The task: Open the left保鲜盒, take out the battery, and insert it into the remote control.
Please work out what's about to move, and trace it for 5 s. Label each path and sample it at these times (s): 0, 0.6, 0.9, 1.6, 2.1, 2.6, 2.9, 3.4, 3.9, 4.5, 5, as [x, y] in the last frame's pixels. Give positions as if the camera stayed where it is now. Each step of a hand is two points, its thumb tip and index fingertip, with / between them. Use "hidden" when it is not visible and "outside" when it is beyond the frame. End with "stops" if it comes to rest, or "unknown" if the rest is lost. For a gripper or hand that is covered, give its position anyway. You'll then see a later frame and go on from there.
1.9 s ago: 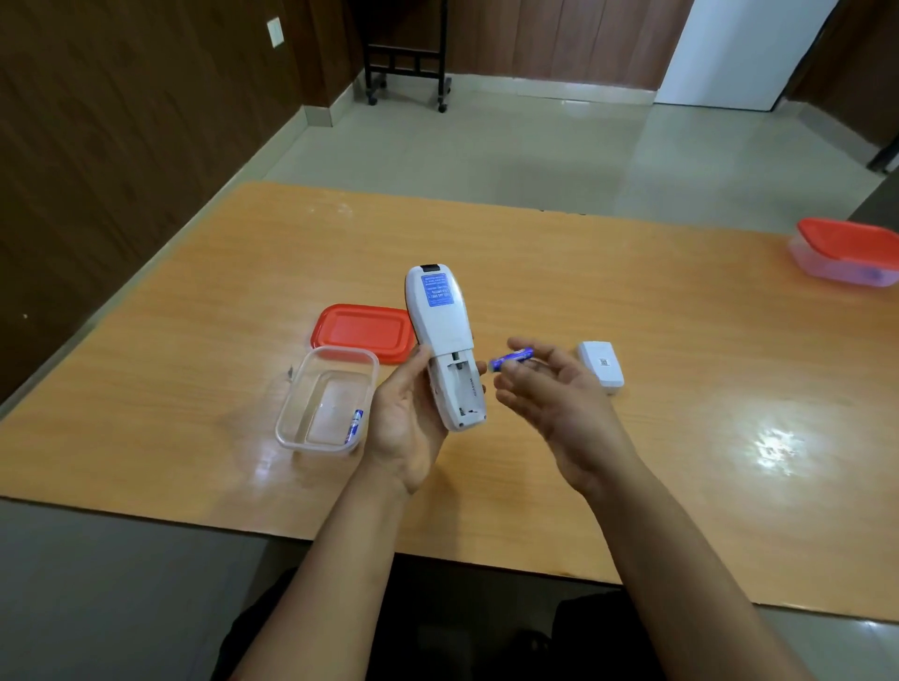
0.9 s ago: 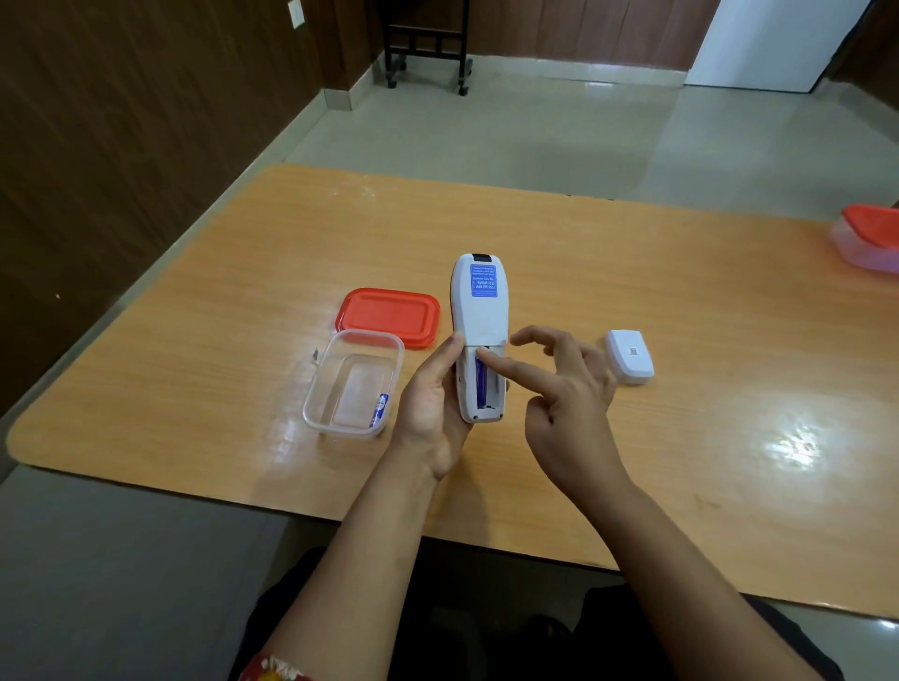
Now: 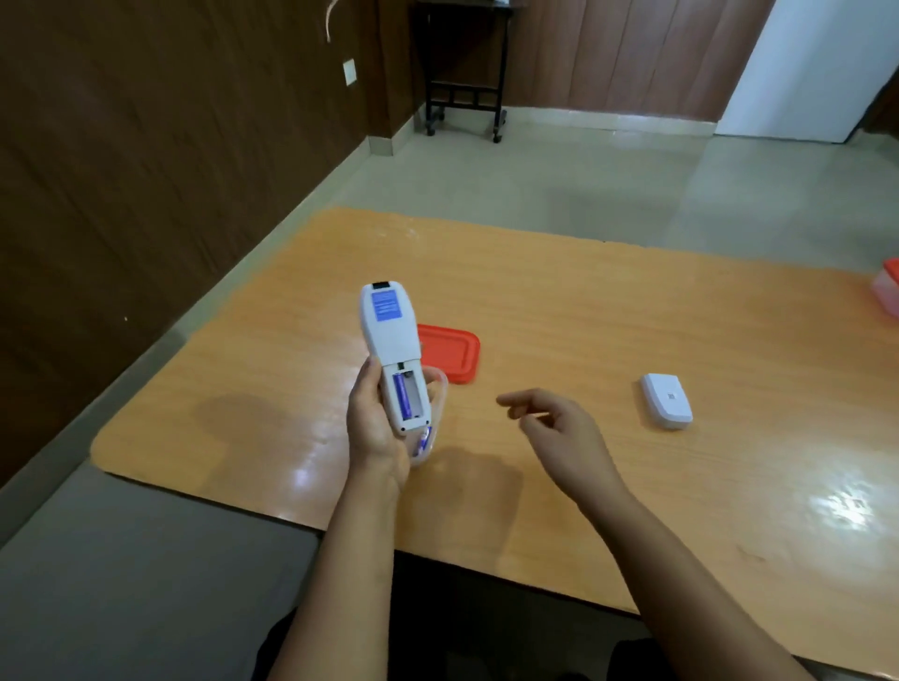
white remote control: [396, 355] [342, 365] [345, 362] [450, 367] [485, 366] [483, 363] [480, 357] [473, 360] [474, 365] [488, 375] [498, 381]
blue battery: [402, 396] [357, 400] [362, 396] [459, 405] [489, 407] [487, 406] [487, 402] [481, 401] [479, 404] [490, 415] [503, 416]
blue battery: [423, 441] hidden hidden [553, 387] [584, 378] [544, 400] [527, 404] [495, 401] [492, 403] [502, 414] [516, 416]
left hand: [380, 353]/[413, 345] [323, 365]/[353, 349] [331, 362]/[361, 347] [434, 364]/[461, 349] [470, 359]/[492, 345] [467, 359]/[495, 347] [463, 358]/[489, 338] [459, 362]/[484, 344] [455, 365]/[492, 352] [469, 377]/[503, 375] [482, 381]/[503, 362]
right hand: [527, 418]/[494, 403] [405, 430]/[405, 401] [421, 418]/[412, 405] [550, 396]/[545, 371] [586, 374]/[573, 369] [532, 409]/[527, 387] [517, 418]/[531, 410] [496, 419]/[502, 399] [503, 423]/[496, 395] [504, 439]/[539, 420] [627, 384]/[639, 385]

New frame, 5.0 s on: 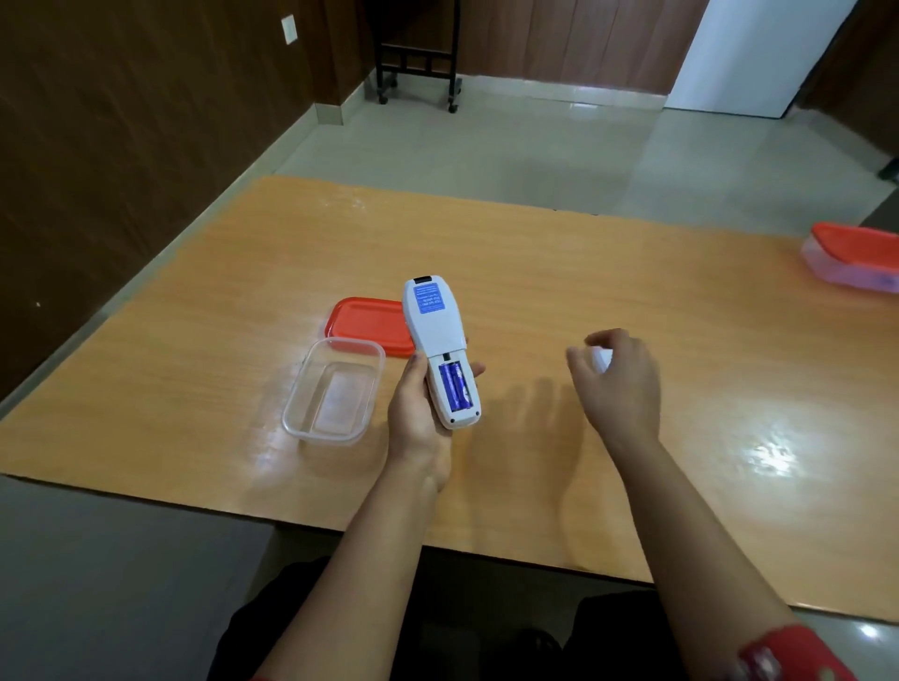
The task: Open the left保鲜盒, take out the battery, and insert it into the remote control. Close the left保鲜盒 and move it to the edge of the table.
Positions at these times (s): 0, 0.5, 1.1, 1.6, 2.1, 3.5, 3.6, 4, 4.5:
white remote control: [441, 350] [453, 346] [462, 355] [458, 351] [458, 351] [502, 381] [508, 389] stops
blue battery: [448, 386] [471, 381] hidden hidden hidden hidden hidden hidden hidden
blue battery: [461, 385] [482, 377] hidden hidden hidden hidden hidden hidden hidden
white battery cover: [601, 361] [545, 377] [484, 388] [476, 389] [475, 388] hidden hidden hidden hidden
clear plastic container: [334, 392] [334, 392] [334, 392] [334, 392] [334, 392] [336, 391] [338, 392] [340, 394] [350, 414]
red container lid: [374, 326] [374, 326] [374, 326] [374, 326] [374, 326] [374, 326] [374, 326] [368, 325] [405, 354]
left hand: [425, 350]/[447, 330] [441, 349]/[464, 333] [453, 356]/[477, 344] [468, 369]/[469, 338] [467, 360]/[467, 342] [306, 345]/[310, 329] [295, 352]/[299, 335] [298, 370]/[287, 360] [304, 378]/[296, 358]
right hand: [572, 347]/[584, 348] [530, 397]/[544, 364] [474, 419]/[481, 378] [490, 406]/[489, 392] [482, 397]/[481, 398] [477, 392]/[530, 349] [432, 369]/[470, 307] [388, 356]/[386, 315] [450, 335]/[453, 319]

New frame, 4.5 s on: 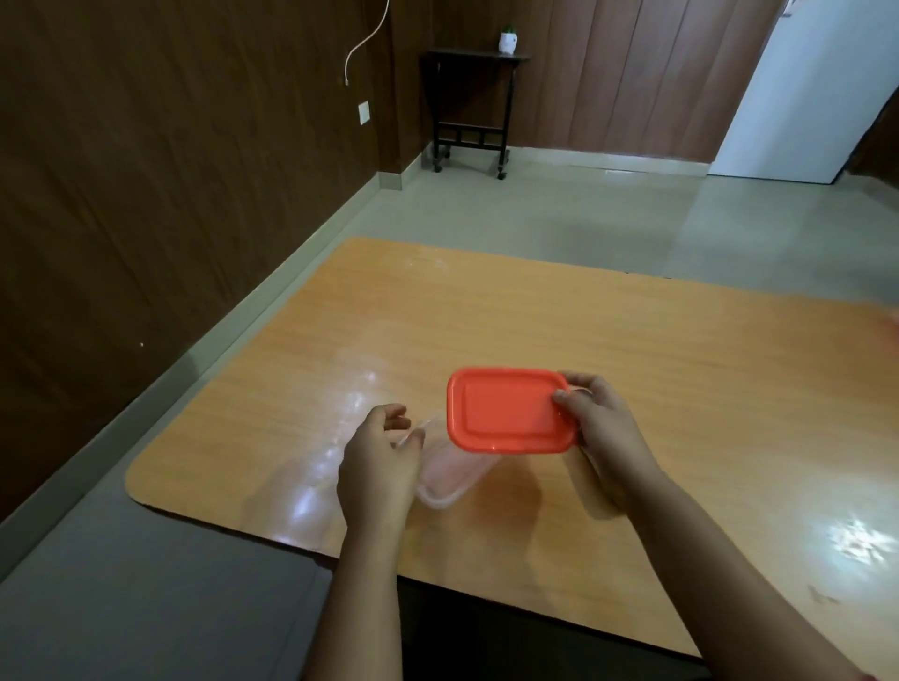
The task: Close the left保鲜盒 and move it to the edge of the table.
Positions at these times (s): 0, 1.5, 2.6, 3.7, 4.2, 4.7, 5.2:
white remote control: [612, 449] [612, 449] [612, 449] [612, 449] [612, 449] [617, 431] [638, 385]
clear plastic container: [447, 466] [460, 490] [479, 501] [237, 441] stops
red container lid: [511, 410] [460, 458] [473, 463] [228, 419] [240, 418] stops
left hand: [414, 428]/[406, 408] [404, 417]/[400, 445] [477, 529]/[464, 423] [267, 444]/[206, 411] [404, 430]/[381, 398] [549, 453]/[537, 418] [548, 449]/[537, 420]
right hand: [553, 393]/[554, 377] [498, 400]/[503, 418] [533, 486]/[526, 460] [520, 496]/[516, 460] [546, 490]/[537, 464] [603, 445]/[632, 424] [619, 391]/[659, 384]

